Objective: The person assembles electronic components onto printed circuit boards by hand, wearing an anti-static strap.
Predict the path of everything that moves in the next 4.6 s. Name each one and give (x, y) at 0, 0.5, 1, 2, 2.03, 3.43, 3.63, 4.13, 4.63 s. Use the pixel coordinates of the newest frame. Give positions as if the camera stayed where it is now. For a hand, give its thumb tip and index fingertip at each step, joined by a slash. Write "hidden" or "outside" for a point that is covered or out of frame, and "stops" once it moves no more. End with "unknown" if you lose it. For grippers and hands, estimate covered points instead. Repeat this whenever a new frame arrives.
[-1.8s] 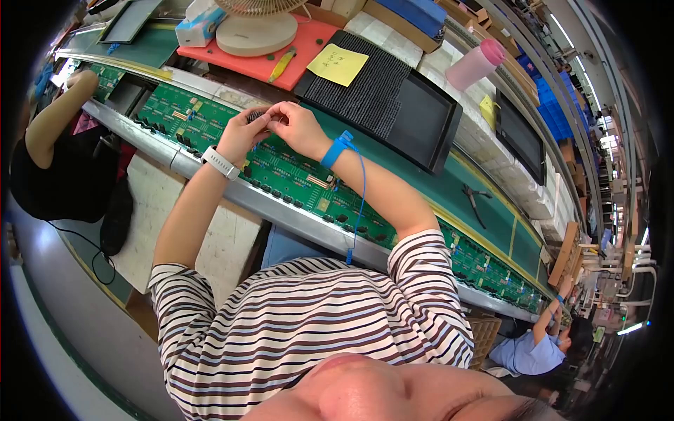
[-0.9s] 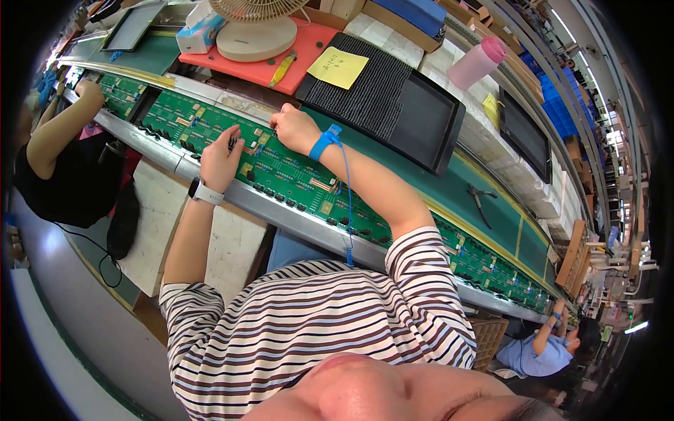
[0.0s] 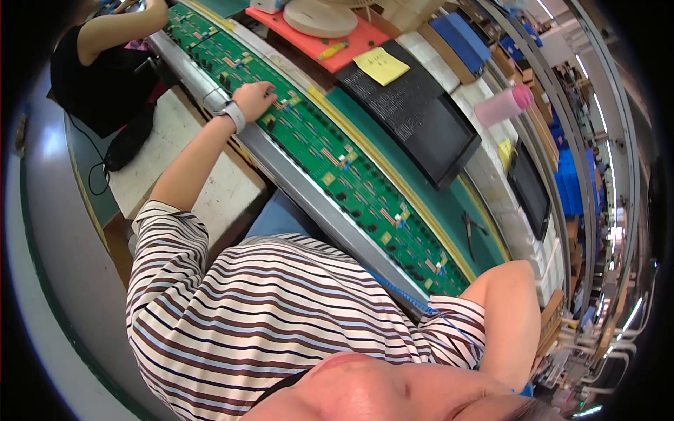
stack of small black components: (268, 93) (268, 91) (267, 92) (270, 88) (271, 89) (297, 87) (295, 86) (298, 84) (306, 83)
left hand: (275, 96)/(272, 90) (273, 95)/(269, 89) (273, 96)/(269, 90) (279, 94)/(276, 92) (280, 96)/(277, 94) (307, 92)/(313, 90) (304, 91)/(307, 94) (303, 90)/(308, 91) (313, 85)/(323, 84)
right hand: (455, 359)/(430, 346) (474, 384)/(447, 377) (483, 380)/(450, 385) (311, 214)/(308, 210) (309, 216)/(305, 212) (323, 97)/(322, 97) (326, 102)/(323, 100) (323, 106)/(319, 104) (311, 91)/(313, 87)

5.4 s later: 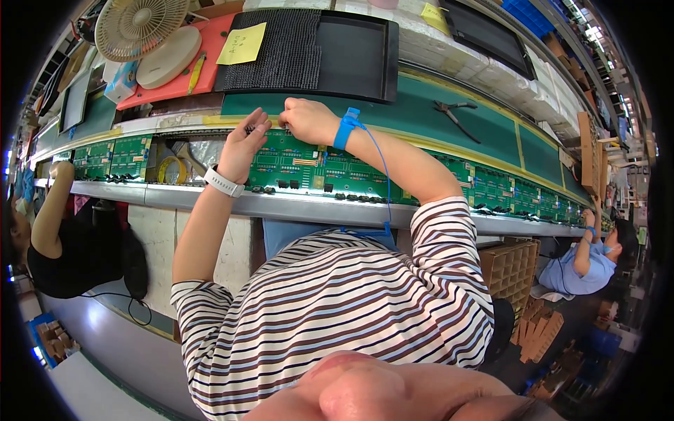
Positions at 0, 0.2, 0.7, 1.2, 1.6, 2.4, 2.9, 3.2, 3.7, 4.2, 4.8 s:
stack of small black components: (262, 121) (262, 121) (260, 120) (239, 125) (238, 127) hidden hidden hidden hidden hidden hidden
green circuit board: (130, 157) (130, 157) (130, 157) (130, 157) (130, 157) (130, 157) (129, 158) (132, 157) (155, 159) (187, 168) (199, 166)
small black component: hidden hidden hidden hidden hidden (258, 120) (279, 119) (273, 128) hidden hidden hidden
right hand: (289, 125)/(285, 126) (288, 127)/(283, 127) (266, 125)/(264, 122) (280, 125)/(275, 126) (281, 127)/(276, 128) (257, 137)/(258, 126) (279, 115)/(272, 118) (273, 123)/(269, 127) (276, 126)/(274, 128) (275, 131)/(271, 132) (267, 140)/(262, 139)

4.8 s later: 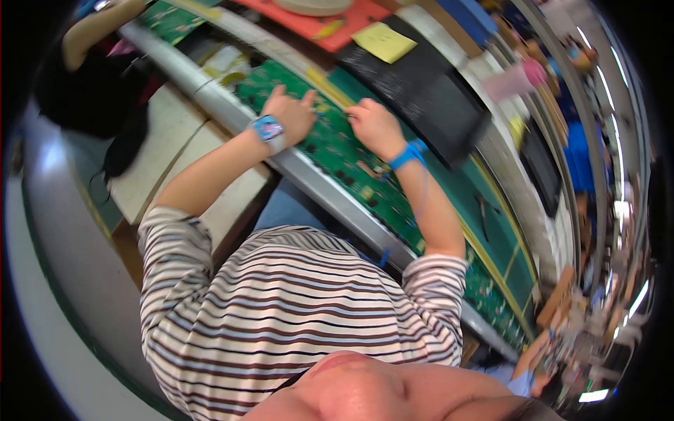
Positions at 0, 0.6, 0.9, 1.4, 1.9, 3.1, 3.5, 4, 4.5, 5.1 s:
stack of small black components: hidden hidden hidden hidden hidden (415, 103) (420, 96) (357, 121) (342, 111) (330, 105)
green circuit board: (276, 93) (288, 107) stops
left hand: (312, 118)/(310, 93) (325, 120)/(315, 93) (325, 123)/(316, 94) (322, 126)/(312, 99) (319, 136)/(314, 105) (317, 142)/(319, 107) (324, 148)/(325, 113) (349, 137)/(362, 101) (353, 122)/(354, 117) (343, 116)/(343, 112)
right hand: (351, 118)/(348, 114) (194, 231)/(161, 221) (189, 205)/(160, 178) (369, 120)/(359, 102) (422, 103)/(431, 90) (408, 112)/(414, 91) (413, 106)/(428, 84) (348, 136)/(372, 97) (352, 137)/(370, 104) (368, 119)/(365, 117)

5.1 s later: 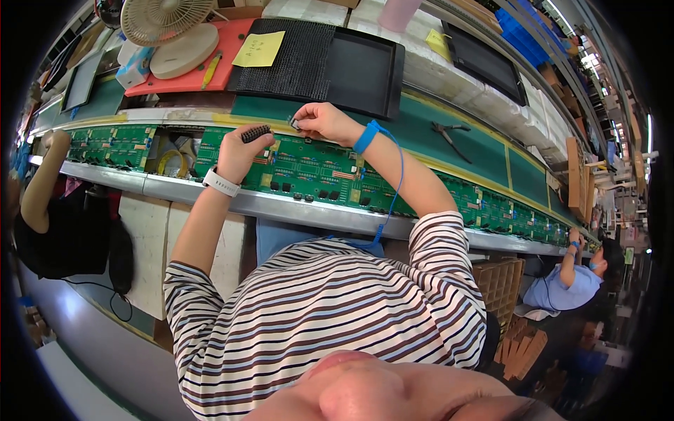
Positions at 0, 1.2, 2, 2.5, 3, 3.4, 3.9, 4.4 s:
stack of small black components: (255, 134) (278, 156) (263, 165) (233, 161) (231, 138) (237, 133) (228, 126) (176, 133)
small black component: hidden hidden (304, 116) (296, 130) (290, 135) hidden hidden hidden
left hand: (271, 136)/(270, 131) (289, 159)/(292, 152) (277, 164)/(279, 155) (247, 159)/(250, 149) (245, 136)/(248, 129) (250, 131)/(252, 126) (241, 123)/(244, 120) (186, 128)/(189, 122)
right hand: (296, 122)/(293, 122) (294, 180)/(299, 162) (308, 125)/(302, 117) (298, 126)/(292, 128) (294, 132)/(287, 132) (286, 138)/(284, 133) (257, 117)/(256, 116) (264, 125)/(260, 128)

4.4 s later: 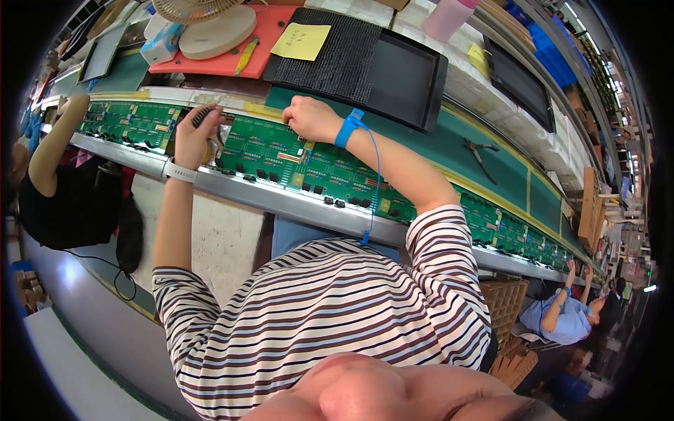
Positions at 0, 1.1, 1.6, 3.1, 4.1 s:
stack of small black components: (202, 116) (146, 119) (181, 127) (293, 125) (296, 125)
green circuit board: (152, 124) (151, 124) (194, 130) (236, 143) (236, 143)
left hand: (214, 112)/(217, 106) (154, 116)/(149, 115) (193, 125)/(191, 124) (308, 127)/(309, 127) (309, 128)/(312, 125)
right hand: (292, 120)/(287, 122) (290, 133)/(289, 131) (317, 138)/(318, 138) (335, 134)/(330, 133) (334, 142)/(330, 138)

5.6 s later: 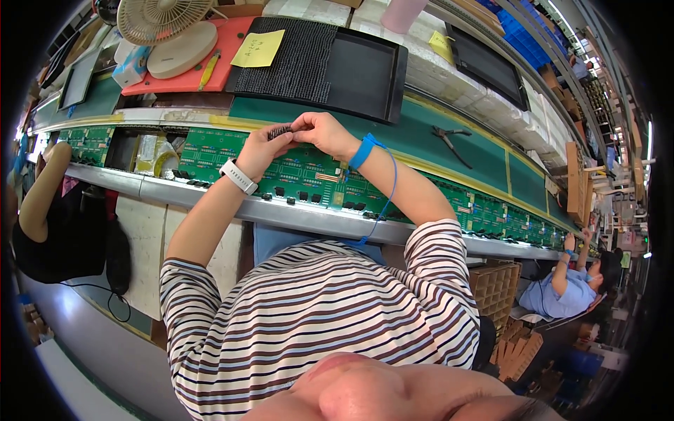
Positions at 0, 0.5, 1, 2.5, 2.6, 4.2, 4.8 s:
stack of small black components: (279, 132) (270, 129) (268, 127) (255, 128) (255, 127) (243, 131) (250, 124)
left hand: (290, 133)/(294, 127) (282, 130)/(284, 125) (280, 128)/(281, 122) (268, 130)/(272, 123) (268, 129)/(271, 121) (256, 127)/(256, 119) (258, 123)/(263, 115)
right hand: (293, 134)/(291, 130) (305, 139)/(300, 139) (305, 141)/(299, 140) (293, 135)/(289, 134) (292, 136)/(289, 135) (281, 133)/(278, 134) (263, 124)/(261, 121)

